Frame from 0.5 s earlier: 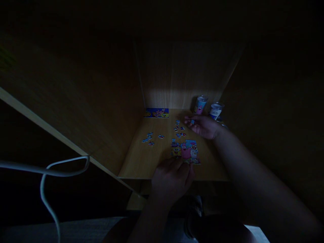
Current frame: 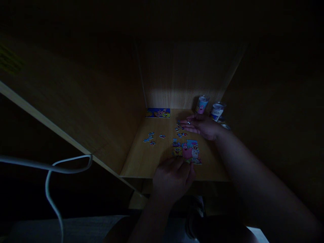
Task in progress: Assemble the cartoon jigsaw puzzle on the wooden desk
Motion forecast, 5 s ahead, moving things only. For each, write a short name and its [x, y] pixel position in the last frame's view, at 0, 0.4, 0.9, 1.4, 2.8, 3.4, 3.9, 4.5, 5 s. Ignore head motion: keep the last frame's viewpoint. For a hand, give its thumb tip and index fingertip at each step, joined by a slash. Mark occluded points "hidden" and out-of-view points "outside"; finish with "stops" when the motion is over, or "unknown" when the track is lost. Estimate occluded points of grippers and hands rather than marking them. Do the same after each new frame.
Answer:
light blue jigsaw piece: [188, 122] [185, 129] [182, 137] [181, 141] [180, 144] stops
blue jigsaw piece: hidden hidden hidden hidden hidden hidden [193, 126] [193, 126] [186, 128]
left hand: [191, 164]/[188, 172] [191, 163]/[192, 162] [193, 163]/[190, 163] [193, 162]/[190, 163] [192, 161]/[188, 167] [191, 161]/[189, 167] [191, 162]/[188, 169] stops
right hand: [188, 122]/[188, 119] [181, 132]/[181, 131] [181, 138]/[180, 136] [181, 141]/[179, 139] [182, 132]/[182, 131] [192, 116]/[192, 122] [208, 103]/[202, 113] [199, 130]/[200, 132] [187, 128]/[187, 126]

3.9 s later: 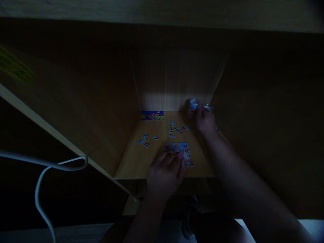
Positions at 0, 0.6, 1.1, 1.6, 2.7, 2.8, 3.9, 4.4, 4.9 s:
blue jigsaw piece: [186, 128] [186, 128] [179, 129] [177, 137] [183, 135] stops
right hand: [198, 106]/[193, 115] [191, 131]/[192, 133] [179, 129]/[179, 127] [177, 138]/[176, 136] [197, 118]/[196, 120] [197, 124]/[197, 124] [197, 126]/[196, 126] [191, 127]/[187, 127] [184, 126]/[180, 126]

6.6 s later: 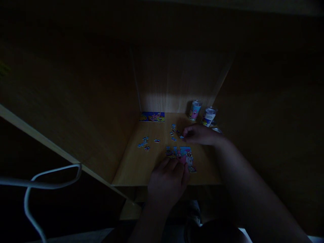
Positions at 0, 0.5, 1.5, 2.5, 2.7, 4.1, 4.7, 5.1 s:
blue jigsaw piece: [182, 137] [178, 138] [179, 145] stops
right hand: [184, 141]/[185, 140] [181, 141]/[179, 138] [179, 147]/[179, 145] [179, 148]/[179, 146] [179, 148]/[179, 145] [179, 131]/[186, 135] [178, 135]/[185, 139] [178, 135]/[185, 139]

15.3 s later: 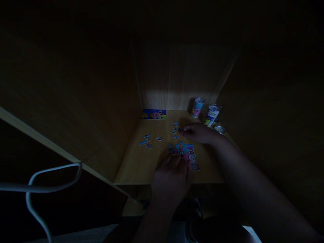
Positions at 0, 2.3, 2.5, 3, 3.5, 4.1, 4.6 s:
dark pink jigsaw piece: hidden [185, 133] [183, 132] [182, 141] stops
left hand: [188, 163]/[188, 165] [208, 209]/[204, 222] [174, 162]/[172, 171] [172, 161]/[173, 165] [180, 164]/[179, 167] stops
right hand: [180, 133]/[186, 138] [183, 132]/[184, 133] [184, 134]/[183, 133] [183, 144]/[182, 141] [181, 142]/[184, 143] [181, 142]/[183, 142] [183, 146]/[182, 144]

